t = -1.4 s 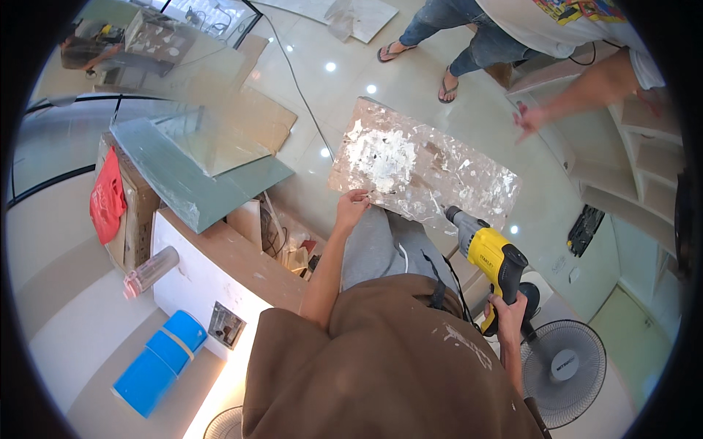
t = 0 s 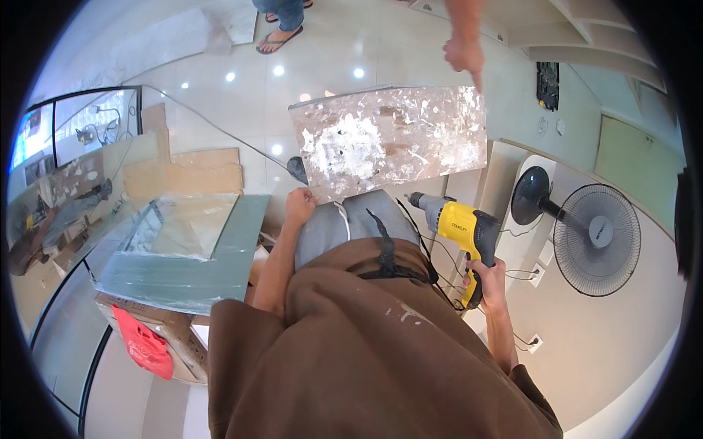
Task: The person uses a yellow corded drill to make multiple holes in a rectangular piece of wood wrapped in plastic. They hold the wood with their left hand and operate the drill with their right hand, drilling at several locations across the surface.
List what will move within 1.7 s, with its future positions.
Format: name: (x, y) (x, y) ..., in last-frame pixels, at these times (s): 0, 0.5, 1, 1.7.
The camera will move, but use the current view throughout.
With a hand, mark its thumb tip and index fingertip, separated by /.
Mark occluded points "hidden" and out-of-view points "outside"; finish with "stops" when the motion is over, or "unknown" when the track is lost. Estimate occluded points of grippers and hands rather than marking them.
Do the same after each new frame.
yellow corded drill: (461, 227) (462, 234) (431, 248) (345, 279)
left hand: (317, 199)/(309, 200) (321, 176)/(323, 176) (325, 141)/(332, 139) (310, 73)/(310, 81)
right hand: (469, 264)/(469, 259) (458, 267)/(457, 267) (422, 283)/(421, 281) (322, 298)/(319, 300)

